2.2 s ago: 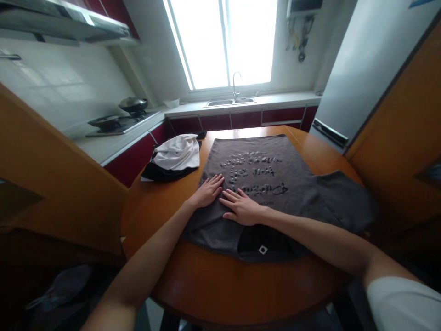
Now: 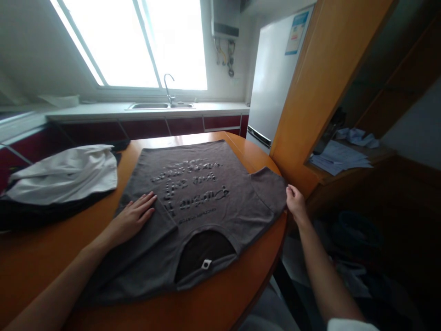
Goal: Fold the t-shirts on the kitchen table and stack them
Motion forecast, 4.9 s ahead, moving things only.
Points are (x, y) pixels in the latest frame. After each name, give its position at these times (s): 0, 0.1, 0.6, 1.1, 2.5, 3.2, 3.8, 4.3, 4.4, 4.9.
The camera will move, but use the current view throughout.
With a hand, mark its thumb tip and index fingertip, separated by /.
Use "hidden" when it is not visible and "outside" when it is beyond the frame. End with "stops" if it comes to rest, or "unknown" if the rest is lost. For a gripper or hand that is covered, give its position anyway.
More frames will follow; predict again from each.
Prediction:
right hand: (288, 186)/(286, 185) (289, 186)/(286, 186) (297, 179)/(290, 179) (233, 226)/(225, 208) (248, 177)/(246, 177) (242, 174)/(241, 166) (227, 182)/(227, 172) (233, 170)/(233, 171) (230, 174)/(232, 175) (228, 177)/(230, 174)

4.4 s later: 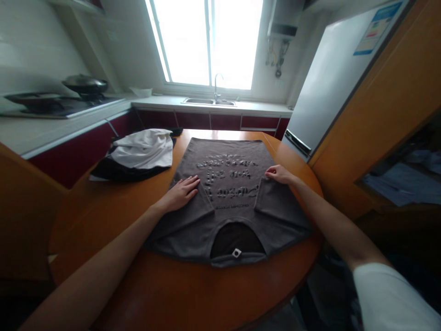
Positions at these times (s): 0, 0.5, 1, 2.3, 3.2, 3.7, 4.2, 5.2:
left hand: (197, 190)/(201, 181) (198, 189)/(201, 181) (198, 189)/(201, 181) (198, 189)/(200, 180) (197, 189)/(200, 180) (199, 190)/(201, 181) (176, 174)/(183, 162) (191, 226)/(199, 207)
right hand: (265, 174)/(266, 175) (263, 176)/(265, 174) (270, 187)/(271, 177) (259, 190)/(263, 179) (282, 190)/(280, 182) (281, 199)/(282, 190) stops

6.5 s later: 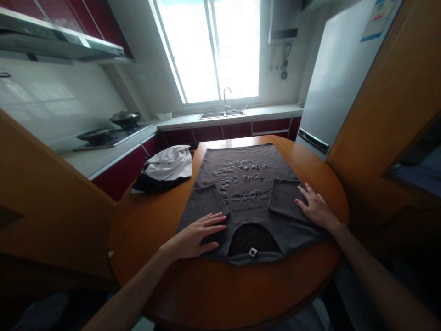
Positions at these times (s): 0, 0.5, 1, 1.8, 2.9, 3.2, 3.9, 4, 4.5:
gray t-shirt with lettering: (244, 190) (244, 190) (245, 192) (247, 195) (246, 195) (246, 195) (249, 215) (248, 210) (247, 198)
left hand: (217, 245)/(229, 229) (218, 270)/(227, 253) (208, 257)/(223, 250) (184, 249)/(197, 245) (177, 249)/(188, 242) (176, 250)/(187, 247) (154, 264)/(165, 261) (165, 241)/(172, 237) (189, 213)/(190, 212)
right hand: (297, 198)/(299, 187) (298, 222)/(292, 217) (300, 248)/(294, 245) (307, 244)/(296, 241) (322, 236)/(311, 232) (326, 237)/(315, 234) (348, 242)/(337, 238) (334, 226)/(325, 221) (304, 196)/(303, 196)

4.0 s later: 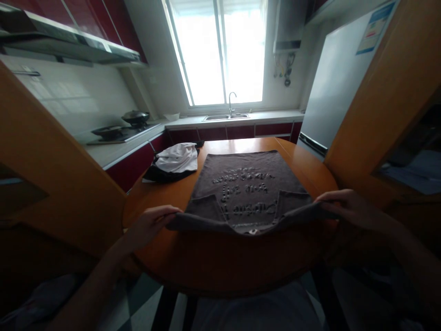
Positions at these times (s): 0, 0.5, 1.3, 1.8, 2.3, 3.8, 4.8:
gray t-shirt with lettering: (248, 195) (247, 189) (247, 184) (246, 182) (247, 181) (246, 179) (245, 198)
left hand: (176, 216)/(181, 216) (195, 198)/(196, 200) (200, 180)/(198, 181) (201, 177)/(199, 177) (210, 177)/(210, 171) (194, 211)/(202, 202) (169, 241)/(179, 240)
right hand: (321, 207)/(315, 207) (299, 188)/(299, 190) (291, 174)/(294, 176) (288, 171)/(292, 172) (287, 169)/(287, 166) (297, 202)/(292, 198) (320, 233)/(314, 234)

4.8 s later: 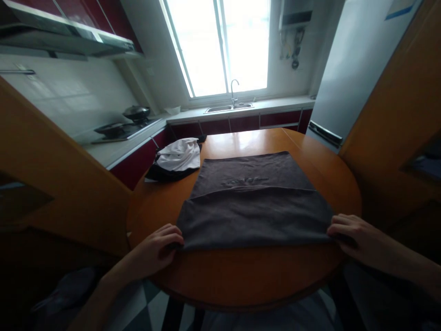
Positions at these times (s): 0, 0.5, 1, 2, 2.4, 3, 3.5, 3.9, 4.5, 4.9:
left hand: (172, 248)/(182, 247) (191, 199)/(191, 200) (193, 195)/(190, 199) (251, 208)/(249, 193) (253, 209)/(250, 194) (253, 209)/(252, 194) (258, 218)/(260, 201) (259, 224)/(263, 206) stops
right hand: (339, 239)/(331, 240) (310, 187)/(309, 189) (310, 185)/(310, 188) (259, 206)/(260, 192) (262, 203)/(261, 190) (263, 205)/(262, 193) (263, 206)/(262, 194) (264, 207)/(262, 194) (268, 215)/(265, 199) (289, 210)/(289, 195)

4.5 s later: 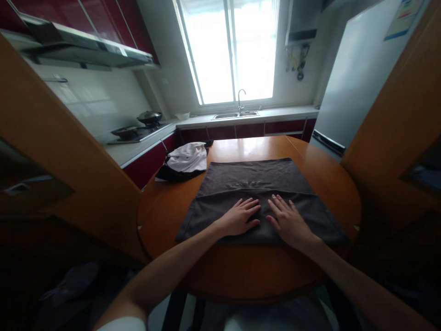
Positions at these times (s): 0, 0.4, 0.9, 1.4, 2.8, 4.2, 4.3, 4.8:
gray t-shirt with lettering: (256, 196) (256, 196) (256, 196) (256, 196) (256, 200) (253, 204) (255, 201) (251, 193)
left hand: (260, 224)/(264, 207) (260, 223)/(264, 207) (262, 222)/(265, 204) (226, 223)/(236, 206) (175, 238)/(192, 229) (164, 198)/(166, 202) (175, 184)/(178, 185) (198, 173)/(197, 175)
right hand: (269, 216)/(267, 202) (290, 212)/(290, 199) (289, 216)/(290, 204) (305, 218)/(300, 205) (348, 243)/(338, 233) (354, 183)/(352, 184) (334, 168)/(330, 168) (298, 165)/(299, 166)

